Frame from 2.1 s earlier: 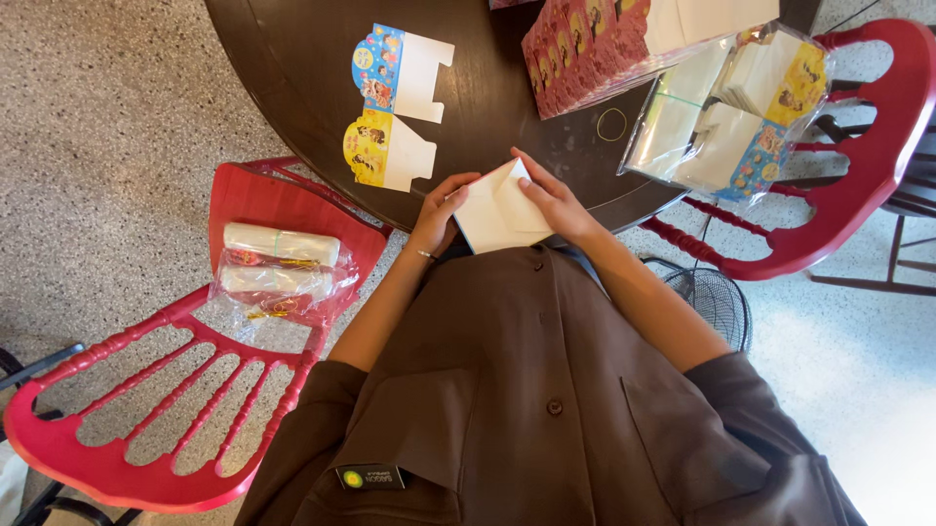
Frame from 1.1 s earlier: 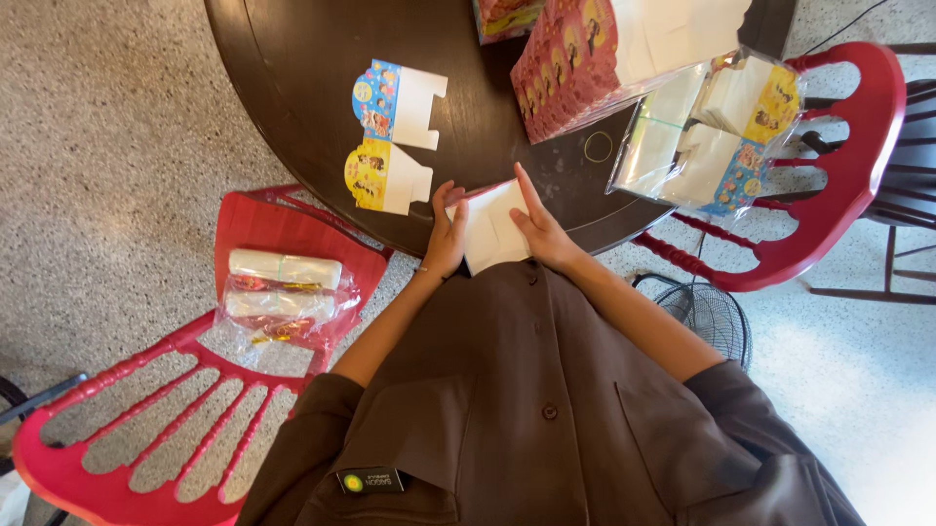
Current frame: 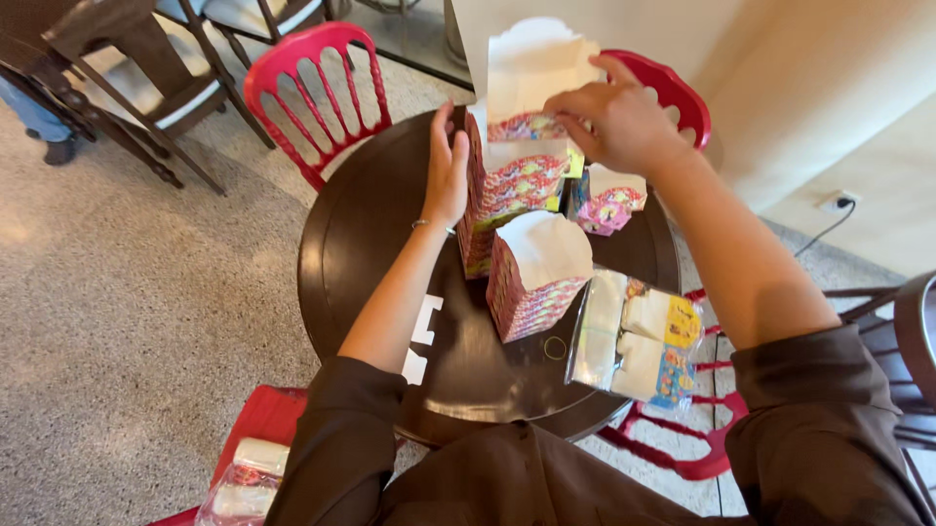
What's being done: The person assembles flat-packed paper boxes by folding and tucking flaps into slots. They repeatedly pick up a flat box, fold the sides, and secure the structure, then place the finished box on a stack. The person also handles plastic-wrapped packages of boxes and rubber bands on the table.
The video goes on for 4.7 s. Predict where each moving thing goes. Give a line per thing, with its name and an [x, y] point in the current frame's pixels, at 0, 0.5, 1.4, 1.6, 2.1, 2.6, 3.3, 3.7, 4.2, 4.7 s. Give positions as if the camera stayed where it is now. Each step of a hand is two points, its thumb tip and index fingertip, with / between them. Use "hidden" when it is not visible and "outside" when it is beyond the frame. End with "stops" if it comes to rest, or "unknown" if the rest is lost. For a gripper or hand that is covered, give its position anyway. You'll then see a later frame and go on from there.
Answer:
pink patterned paper box: [538, 85] [510, 117] hidden hidden hidden hidden hidden hidden hidden hidden
colorful folding paper box: [423, 336] [423, 336] [407, 319] [404, 326] [416, 327] [411, 325] [408, 369] [469, 443] [473, 392] [477, 385]
left hand: [462, 131]/[446, 99] [467, 151]/[458, 119] [428, 378]/[391, 347] [423, 378]/[392, 345] [427, 384]/[404, 350] [401, 368]/[394, 351] [397, 378]/[364, 349] [437, 490]/[441, 453] [432, 411]/[435, 408] [457, 391]/[443, 359]
right hand: [561, 120]/[550, 110] [541, 148]/[529, 141] [466, 369]/[458, 366] [477, 400]/[469, 396] [487, 386]/[481, 384] [477, 374]/[480, 360] [447, 394]/[438, 355] [513, 421]/[501, 410] [519, 382]/[522, 380] [525, 387]/[528, 380]

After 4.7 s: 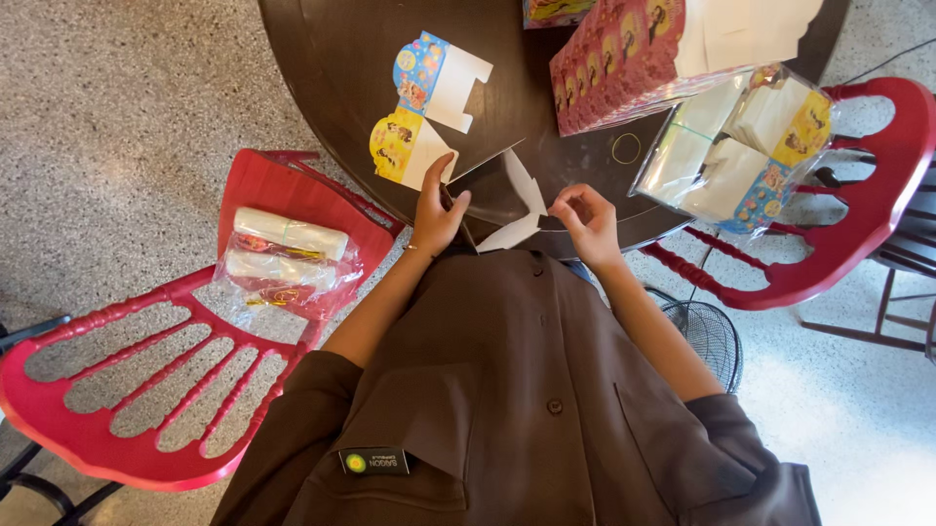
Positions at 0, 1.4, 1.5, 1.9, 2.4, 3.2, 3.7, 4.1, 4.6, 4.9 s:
colorful folding paper box: [494, 202] [505, 209] [511, 209] [513, 208] [514, 215] [507, 193] [508, 201] stops
left hand: [467, 199]/[452, 158] [503, 224]/[487, 176] [496, 237]/[489, 181] [493, 246]/[484, 208] [502, 185]/[504, 180] [493, 206]/[470, 165] [502, 210]/[464, 157] [483, 197]/[462, 163] [483, 196]/[462, 156] [486, 204]/[461, 159]
right hand: [552, 208]/[557, 200] [539, 217]/[530, 202] [550, 214]/[539, 199] [545, 229]/[535, 206] [521, 183]/[520, 176] [517, 216]/[547, 217] [513, 227]/[544, 218] [529, 203]/[540, 219] stops

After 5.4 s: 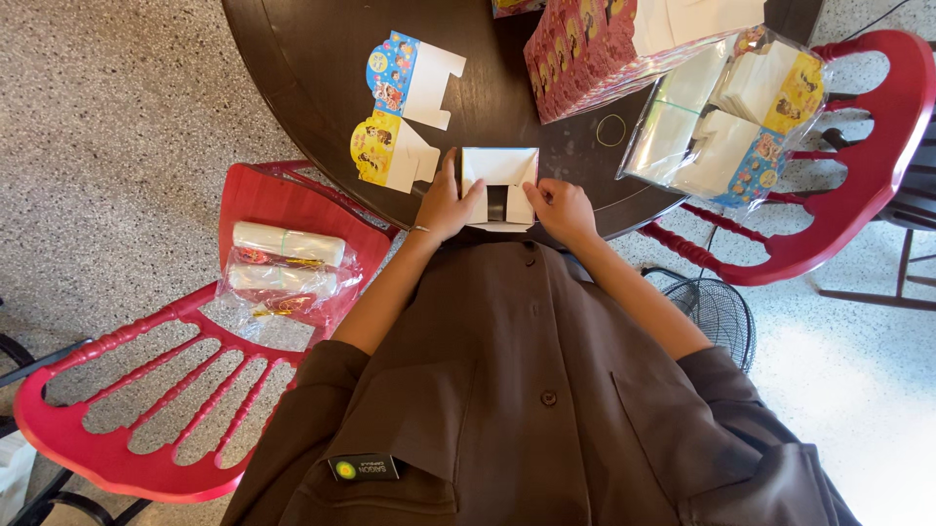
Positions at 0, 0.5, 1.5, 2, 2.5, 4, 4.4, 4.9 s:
colorful folding paper box: [499, 187] [496, 188] [498, 195] [483, 199] [490, 196] [493, 205] stops
left hand: [479, 185]/[448, 147] [476, 179]/[446, 146] [479, 186]/[466, 140] [456, 176]/[446, 157] [463, 168]/[468, 160] [480, 178]/[477, 160] [478, 183]/[485, 170] [469, 169]/[476, 154]
right hand: [526, 187]/[542, 205] [529, 182]/[542, 200] [536, 196]/[550, 202] [522, 222]/[522, 214] [511, 184]/[521, 175] [514, 193]/[524, 153] [520, 187]/[525, 148] [512, 192]/[525, 146]

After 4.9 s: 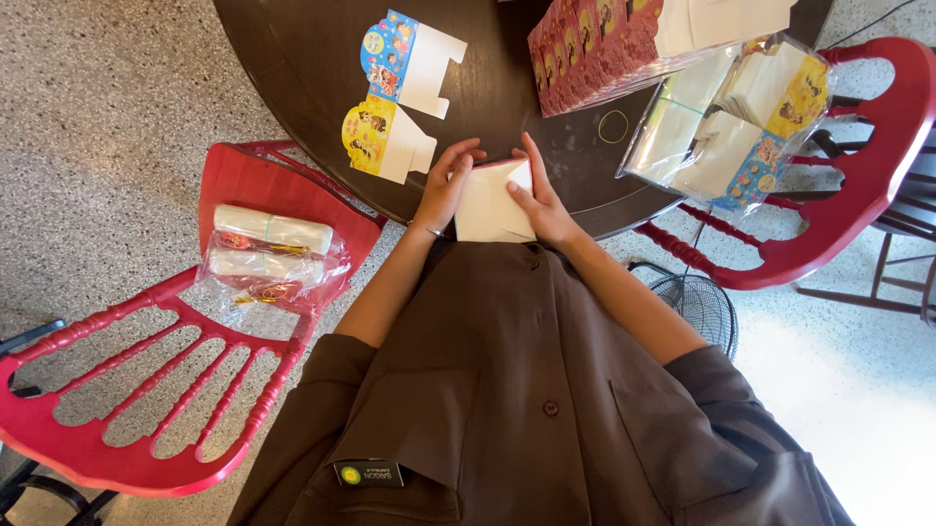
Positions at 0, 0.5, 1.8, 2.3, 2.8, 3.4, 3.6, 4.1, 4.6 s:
colorful folding paper box: [494, 200] [489, 195] outside outside outside outside outside outside outside
colorful folding paper box: [399, 101] [399, 101] [399, 101] [399, 101] [399, 101] [409, 73] [416, 77] [403, 89] [403, 89]
stack of nested pink boxes: [641, 47] [641, 47] [641, 47] [641, 47] [641, 47] [641, 47] [641, 47] [704, 1] outside
left hand: [468, 161]/[475, 146] [464, 169]/[457, 139] [690, 57]/outside [699, 52]/outside [575, 86]/outside [414, 143]/[359, 96] [416, 142]/[360, 95] [639, 108]/outside [671, 79]/outside
right hand: [511, 187]/[526, 140] [511, 174]/[525, 127] [850, 7]/outside [850, 12]/outside [796, 38]/outside [853, 136]/outside [857, 153]/[918, 112] [828, 74]/[814, 7] [799, 6]/outside

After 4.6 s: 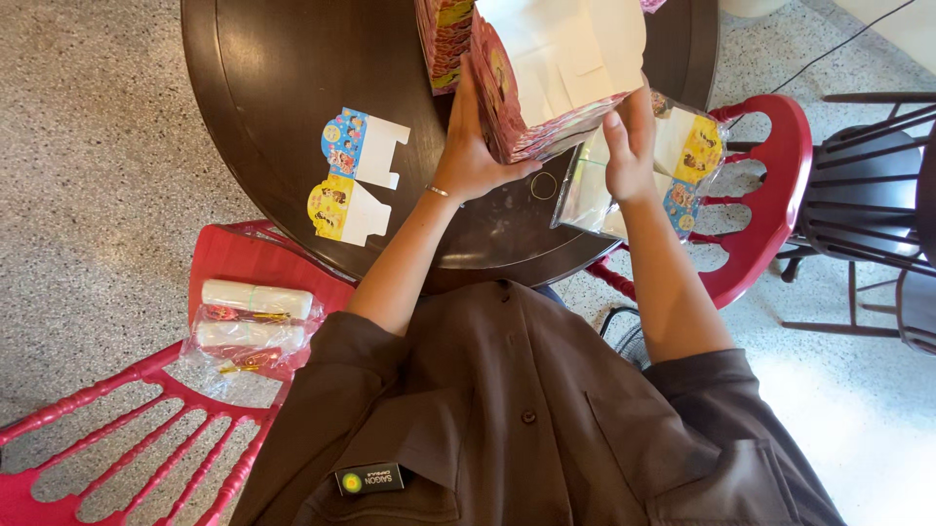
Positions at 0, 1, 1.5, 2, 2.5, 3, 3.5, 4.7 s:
colorful folding paper box: [563, 61] [568, 40] stops
colorful folding paper box: [355, 177] [381, 176] [392, 174] [392, 170] [391, 185] [378, 242] [385, 222] [421, 225]
left hand: [541, 164]/[463, 57] [395, 223]/[339, 186] [396, 231]/[348, 191] [396, 232]/[350, 190] [398, 272]/[357, 215] [382, 278]/[359, 265] [393, 252]/[358, 218] [371, 251]/[377, 244]
right hand: [608, 108]/[622, 55] [470, 253]/[468, 254] [432, 231]/[430, 226] [423, 209]/[419, 214] [433, 211]/[431, 213] [405, 236]/[408, 231] [384, 261]/[381, 248] [476, 233]/[474, 229]

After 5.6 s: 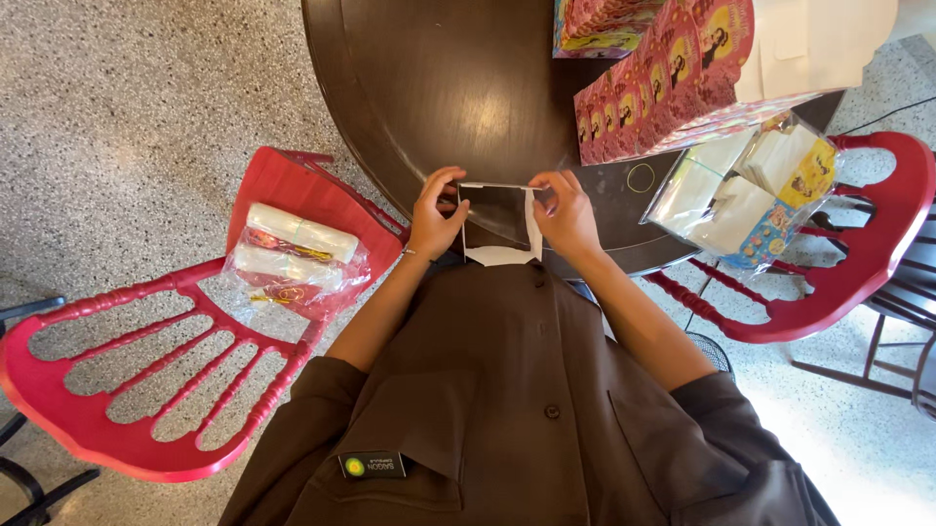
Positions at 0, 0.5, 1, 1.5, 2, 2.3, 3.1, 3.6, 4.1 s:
colorful folding paper box: [500, 222] [498, 227] [502, 233] [510, 228] [501, 226] [499, 220] [495, 217] [491, 208] [495, 193]
left hand: [464, 208]/[461, 181] [465, 217]/[464, 208] [472, 223]/[468, 217] [488, 198]/[489, 192] [480, 236]/[462, 188] [492, 231]/[453, 180] [474, 221]/[442, 181] [474, 205]/[439, 166] [477, 192]/[448, 143]
right hand: [537, 204]/[536, 189] [533, 225]/[532, 207] [538, 222]/[526, 204] [524, 196]/[528, 187] [537, 238]/[538, 241] [537, 220]/[537, 237] [520, 219]/[534, 242] [520, 208]/[536, 223] [543, 195]/[547, 204]

